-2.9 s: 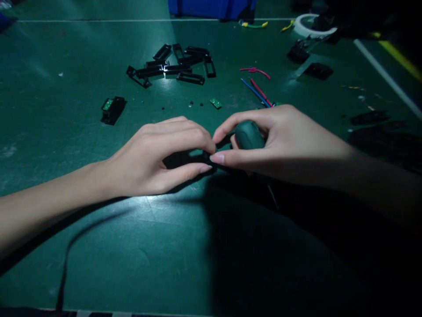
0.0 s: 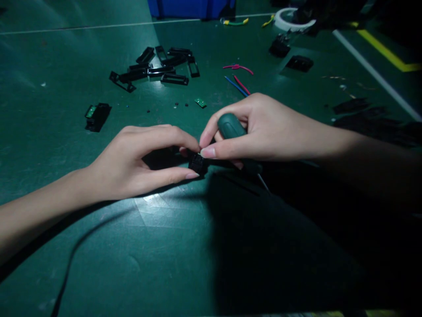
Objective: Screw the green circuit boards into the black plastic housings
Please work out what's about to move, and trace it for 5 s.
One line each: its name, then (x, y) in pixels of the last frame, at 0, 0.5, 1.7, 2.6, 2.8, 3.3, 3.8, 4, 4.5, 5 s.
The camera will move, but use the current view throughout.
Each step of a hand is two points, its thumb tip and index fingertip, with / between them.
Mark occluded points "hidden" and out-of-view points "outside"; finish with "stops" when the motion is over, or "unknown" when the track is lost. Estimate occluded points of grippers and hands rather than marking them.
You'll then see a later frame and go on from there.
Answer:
green-handled screwdriver: (241, 146) (239, 146) (241, 144) (249, 135) (257, 123) (256, 119) (270, 103) (245, 110) (230, 90) (226, 97)
black plastic housing: (198, 164) (198, 164) (198, 162) (197, 151) (197, 149) (193, 149) (195, 149) (194, 147) (191, 144) (185, 136)
small green circuit board: (199, 153) (198, 153) (198, 152) (198, 145) (198, 145) (193, 146) (194, 147) (194, 145) (190, 143) (185, 135)
left hand: (195, 180)/(206, 155) (191, 185)/(203, 156) (194, 178)/(199, 148) (191, 171)/(202, 131) (193, 168)/(205, 132) (192, 162)/(202, 138) (189, 162)/(201, 138) (188, 162)/(202, 134) (184, 155)/(196, 137) (181, 149)/(190, 129)
right hand: (199, 158)/(201, 151) (199, 157)/(202, 151) (195, 151)/(201, 149) (202, 115)/(203, 128) (220, 80)/(210, 104) (222, 79)/(209, 101) (237, 52)/(214, 97) (239, 52)/(215, 89) (234, 78)/(224, 87) (237, 76)/(222, 84)

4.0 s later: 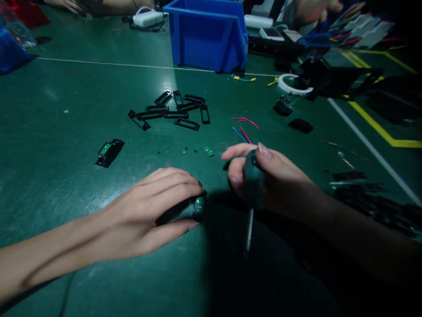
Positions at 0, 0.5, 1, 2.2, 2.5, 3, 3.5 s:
green-handled screwdriver: (253, 192) (240, 165) (235, 167) (238, 168) (243, 163) (243, 166) (241, 169)
black plastic housing: (199, 208) (196, 202) (191, 192) (192, 196) stops
small green circuit board: (199, 205) (196, 200) (191, 191) (192, 194) stops
left hand: (192, 223)/(208, 196) (188, 213)/(202, 195) (186, 205)/(197, 187) (189, 206)/(196, 188) stops
right hand: (251, 143)/(225, 158) (244, 158)/(234, 159) (246, 151)/(233, 155) (243, 156)/(235, 151) (245, 149)/(240, 148) (243, 156)/(241, 153) (242, 159)/(240, 156)

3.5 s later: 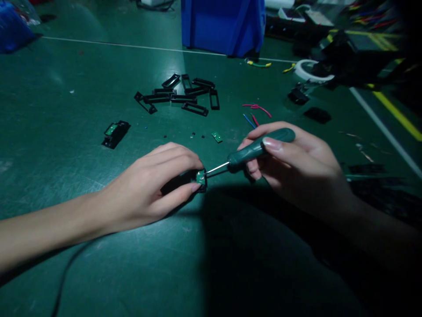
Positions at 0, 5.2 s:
green-handled screwdriver: (255, 151) (257, 311)
black plastic housing: (201, 180) (212, 190)
small green circuit board: (200, 177) (211, 185)

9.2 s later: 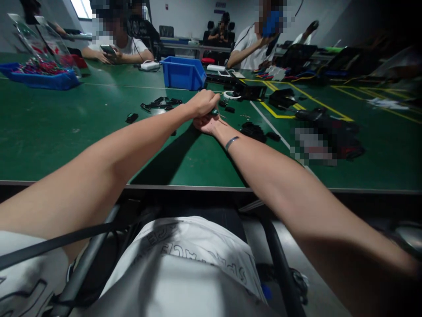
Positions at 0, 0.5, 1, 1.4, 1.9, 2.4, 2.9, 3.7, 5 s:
green-handled screwdriver: (211, 118) (206, 111) (192, 117) (193, 114) (190, 114) (191, 114) (190, 108) stops
left hand: (221, 91)/(216, 108) (217, 91)/(204, 105) (169, 93)/(170, 107) (170, 97)/(175, 111) (171, 100)/(170, 114) (180, 132)/(174, 121) (180, 132)/(175, 125) (179, 134)/(175, 127) (177, 131)/(176, 126)

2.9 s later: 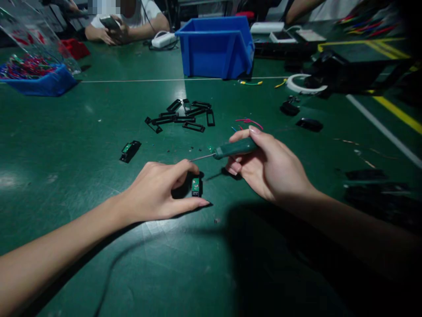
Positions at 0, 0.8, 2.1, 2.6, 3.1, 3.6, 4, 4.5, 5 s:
green-handled screwdriver: (233, 149) (242, 151) (241, 156) (240, 160) (237, 161) (235, 164) stops
left hand: (207, 206)/(196, 177) (206, 209)/(197, 180) (200, 200)/(199, 179) (202, 202)/(199, 179) (200, 197)/(193, 177) stops
right hand: (246, 123)/(236, 141) (263, 110)/(247, 151) (270, 112)/(243, 155) (254, 126)/(240, 154) (251, 131)/(240, 148) (250, 128)/(236, 155) (250, 126)/(235, 153) (249, 128)/(236, 151) (251, 126)/(236, 154)

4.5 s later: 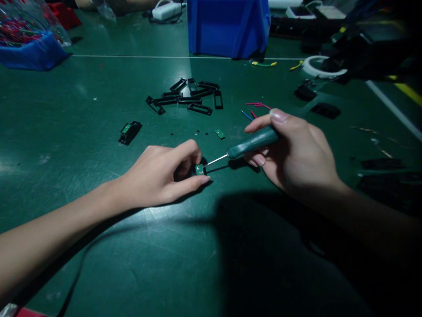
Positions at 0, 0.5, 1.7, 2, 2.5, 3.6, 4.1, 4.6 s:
green-handled screwdriver: (249, 144) (249, 145) (251, 146) (251, 146) (251, 147) (249, 147) (273, 147) (302, 148)
right hand: (274, 100)/(253, 130) (278, 96)/(252, 134) (266, 109)/(254, 136) (268, 111)/(255, 137) (268, 109)/(254, 137) (268, 113)/(251, 138) (266, 141)/(262, 143) (283, 144)/(273, 147)

